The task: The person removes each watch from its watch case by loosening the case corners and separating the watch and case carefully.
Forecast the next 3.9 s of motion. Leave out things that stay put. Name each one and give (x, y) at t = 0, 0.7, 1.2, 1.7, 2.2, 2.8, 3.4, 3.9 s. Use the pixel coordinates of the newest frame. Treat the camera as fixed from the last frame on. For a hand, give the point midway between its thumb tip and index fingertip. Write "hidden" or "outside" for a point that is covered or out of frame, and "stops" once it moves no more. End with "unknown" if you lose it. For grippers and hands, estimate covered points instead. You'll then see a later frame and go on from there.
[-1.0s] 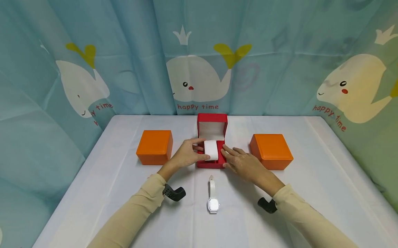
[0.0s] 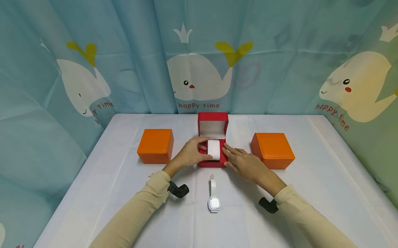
left hand: (211, 148) (211, 151) (209, 149) (201, 150) (205, 156) stops
right hand: (224, 158) (223, 158) (223, 158) (230, 127) (216, 115) (215, 120) (215, 124) (216, 124)

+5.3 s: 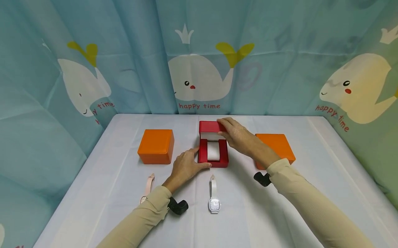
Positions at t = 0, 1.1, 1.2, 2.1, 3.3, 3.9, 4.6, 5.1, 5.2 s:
right hand: (218, 128) (218, 137) (218, 137) (219, 142) (219, 155) stops

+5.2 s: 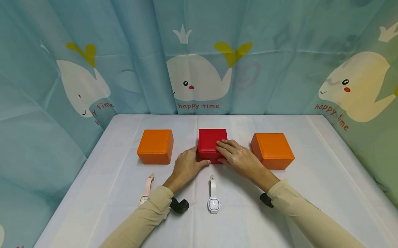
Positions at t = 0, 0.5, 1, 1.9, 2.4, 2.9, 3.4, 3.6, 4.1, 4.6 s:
left hand: (205, 156) (206, 156) (208, 149) (257, 152) (267, 154) (265, 159) (264, 159) (265, 157) (267, 153) (269, 146)
right hand: (217, 155) (219, 155) (233, 158) (291, 160) (284, 162) stops

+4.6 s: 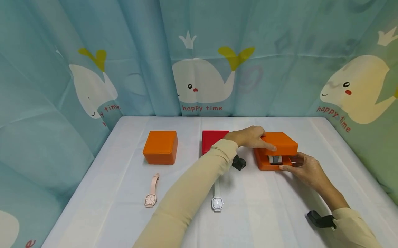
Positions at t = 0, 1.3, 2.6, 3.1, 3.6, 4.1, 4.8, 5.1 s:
orange watch case: (276, 150) (274, 147) (277, 145) (275, 144) stops
blue-gray watch: (275, 160) (275, 160) (275, 160) (275, 160) (275, 160) (275, 160) (275, 160) (275, 151)
left hand: (271, 147) (270, 134) (278, 140) (277, 142) (274, 139) (275, 148) (265, 176) (265, 177)
right hand: (285, 162) (285, 163) (285, 164) (285, 165) (287, 167) (290, 161) (276, 152) (274, 152)

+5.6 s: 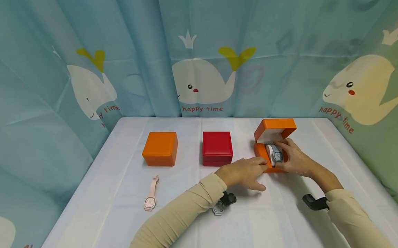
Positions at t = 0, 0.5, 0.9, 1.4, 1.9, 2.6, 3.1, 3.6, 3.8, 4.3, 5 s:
white watch cushion: (272, 155) (273, 154) (274, 154) (277, 152) (278, 150) (277, 166) (269, 184) (265, 189) (264, 189) (265, 188) (260, 187)
blue-gray watch: (277, 156) (279, 157) (281, 158) (284, 156) (285, 155) (285, 170) (278, 184) (272, 188) (271, 188) (271, 187) (267, 187)
left hand: (268, 178) (268, 179) (268, 180) (269, 181) (267, 179) (267, 174) (271, 184) (267, 190) (266, 189) (264, 189) (261, 187)
right hand: (274, 155) (275, 155) (277, 155) (282, 155) (284, 153) (281, 167) (273, 180) (266, 185) (266, 184) (262, 184) (260, 183)

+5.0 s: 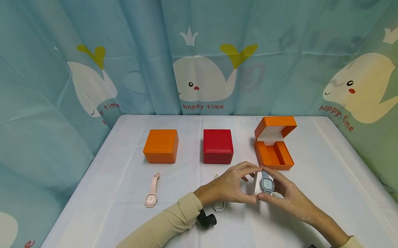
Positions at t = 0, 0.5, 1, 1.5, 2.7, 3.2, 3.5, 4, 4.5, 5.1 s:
white watch cushion: (261, 185) (260, 184) (259, 183) (259, 182) (259, 183) (257, 180) (256, 181) (254, 178) stops
blue-gray watch: (267, 185) (266, 184) (267, 184) (267, 183) (268, 184) (265, 182) (265, 183) (269, 185) (268, 191) (271, 192)
left hand: (261, 185) (261, 185) (259, 185) (258, 184) (258, 184) (255, 181) (254, 180) (252, 178) (250, 177) (248, 177)
right hand: (260, 181) (260, 181) (259, 182) (261, 178) (264, 177) (266, 173) (266, 174) (268, 174) (266, 179) (270, 184)

